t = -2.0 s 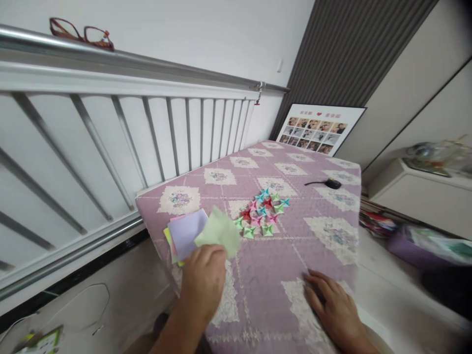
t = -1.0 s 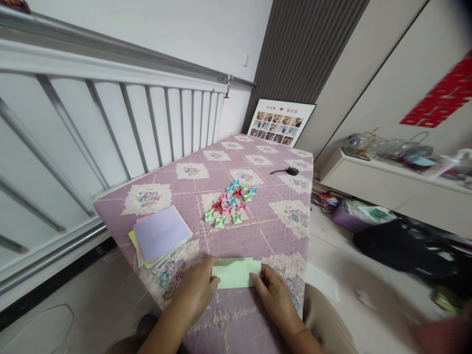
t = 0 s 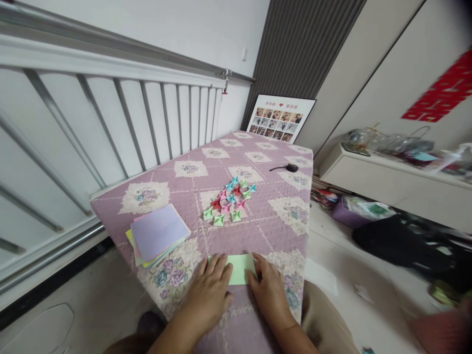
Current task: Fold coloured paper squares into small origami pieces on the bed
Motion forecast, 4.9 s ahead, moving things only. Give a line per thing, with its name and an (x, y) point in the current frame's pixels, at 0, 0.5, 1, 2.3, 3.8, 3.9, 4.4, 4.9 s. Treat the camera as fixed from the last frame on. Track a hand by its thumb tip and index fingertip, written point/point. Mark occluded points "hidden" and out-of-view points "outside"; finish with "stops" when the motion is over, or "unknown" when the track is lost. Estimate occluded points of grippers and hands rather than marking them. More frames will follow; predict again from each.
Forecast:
light green paper square: (235, 269) (232, 268) (232, 270) (233, 269) (225, 270) (224, 270) (233, 271) (235, 270)
left hand: (229, 294)/(232, 266) (216, 284)/(227, 264) (212, 278)/(223, 275) (212, 265)/(208, 266) (202, 250)/(206, 255) (194, 245)/(198, 247) (230, 298)/(233, 267) (222, 286)/(231, 283)
right hand: (252, 271)/(252, 255) (227, 301)/(222, 271) (250, 295)/(249, 274) (231, 276)/(237, 284) (234, 268)/(238, 278) (236, 263)/(241, 274) (244, 265)/(247, 262) (248, 274)/(244, 277)

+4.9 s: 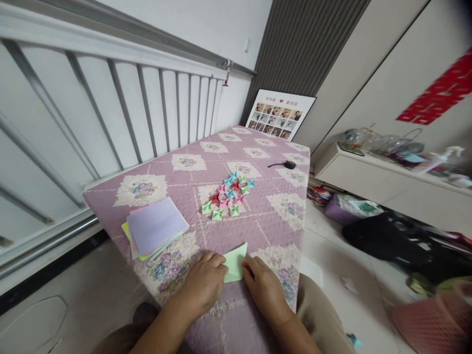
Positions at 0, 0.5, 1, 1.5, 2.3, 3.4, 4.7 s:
left hand: (221, 278)/(230, 276) (219, 264)/(218, 267) (217, 259)/(212, 261) (223, 266)/(225, 267) (226, 293)/(238, 277) (229, 262)/(228, 266) (228, 275)/(232, 265)
right hand: (246, 267)/(243, 270) (235, 269)/(236, 276) (236, 266)/(240, 274) (236, 265)/(240, 271) (245, 252)/(244, 244) (229, 266)/(227, 271) (234, 274)/(235, 282)

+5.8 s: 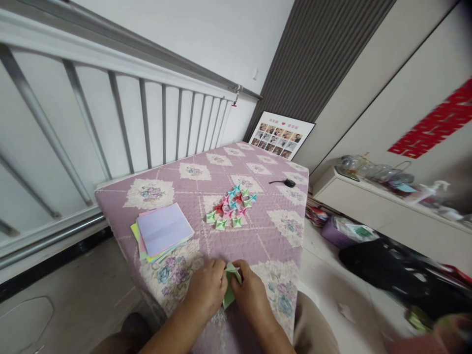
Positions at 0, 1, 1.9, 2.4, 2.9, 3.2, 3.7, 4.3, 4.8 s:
left hand: (220, 272)/(223, 274) (218, 280)/(224, 283) (220, 293)/(223, 284) (219, 286)/(218, 283) (215, 282)/(213, 277) (214, 282)/(212, 275) (216, 279)/(217, 277) (217, 260)/(217, 268) (223, 265)/(223, 272)
right hand: (234, 274)/(231, 267) (242, 291)/(231, 280) (223, 335)/(218, 298) (219, 299)/(223, 270) (225, 308)/(229, 276) (228, 283)/(227, 264) (228, 268)/(232, 270) (231, 269)/(232, 270) (226, 270)/(231, 280)

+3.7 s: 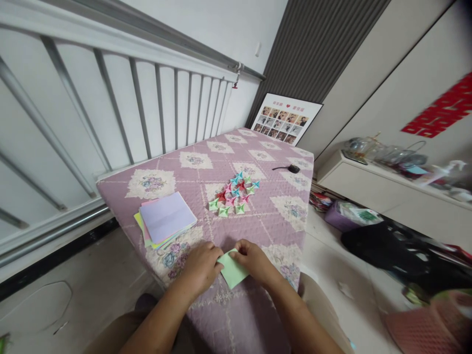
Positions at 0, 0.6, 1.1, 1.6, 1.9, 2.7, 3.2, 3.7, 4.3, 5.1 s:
light green paper square: (233, 269) (228, 265) (227, 270) (224, 272) (223, 273) (224, 271) (228, 252) (226, 260) stops
left hand: (221, 263)/(222, 261) (222, 245)/(221, 253) (227, 250)/(228, 256) (225, 249)/(225, 257) (225, 248)/(224, 258) (226, 248)/(222, 257) (223, 252)/(222, 236) (222, 257)/(227, 243) (218, 257)/(223, 253) (219, 257)/(224, 252)

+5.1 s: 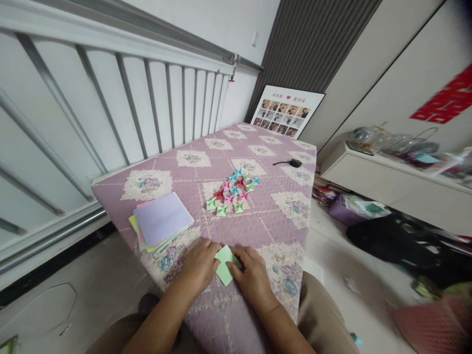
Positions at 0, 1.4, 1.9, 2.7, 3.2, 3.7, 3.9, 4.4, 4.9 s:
left hand: (216, 259)/(221, 253) (215, 261)/(221, 267) (215, 269)/(223, 274) (214, 283)/(226, 283) (217, 286)/(225, 283) (215, 284)/(226, 284) (216, 284)/(225, 285) (206, 283)/(223, 273) (214, 289)/(225, 286)
right hand: (232, 263)/(230, 252) (236, 265)/(232, 266) (241, 272)/(230, 267) (235, 269)/(236, 257) (234, 269)/(231, 256) (236, 266)/(234, 257) (236, 265)/(231, 265) (236, 273)/(225, 268) (237, 282)/(228, 271)

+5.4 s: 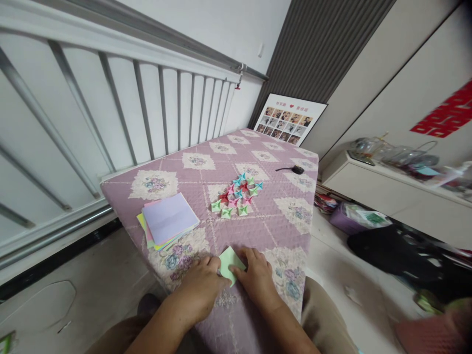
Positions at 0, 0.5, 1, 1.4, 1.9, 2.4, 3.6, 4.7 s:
left hand: (219, 290)/(229, 287) (224, 267)/(221, 254) (223, 267)/(222, 255) (224, 267)/(221, 258) (225, 258)/(225, 262) (229, 258)/(228, 264) (228, 264)/(223, 270) (232, 269)/(233, 270)
right hand: (236, 265)/(238, 254) (235, 267)/(236, 252) (233, 269)/(237, 263) (232, 268)/(241, 269) (236, 261)/(237, 262) (241, 262)/(236, 264) (244, 265)/(248, 273) (246, 261)/(247, 265)

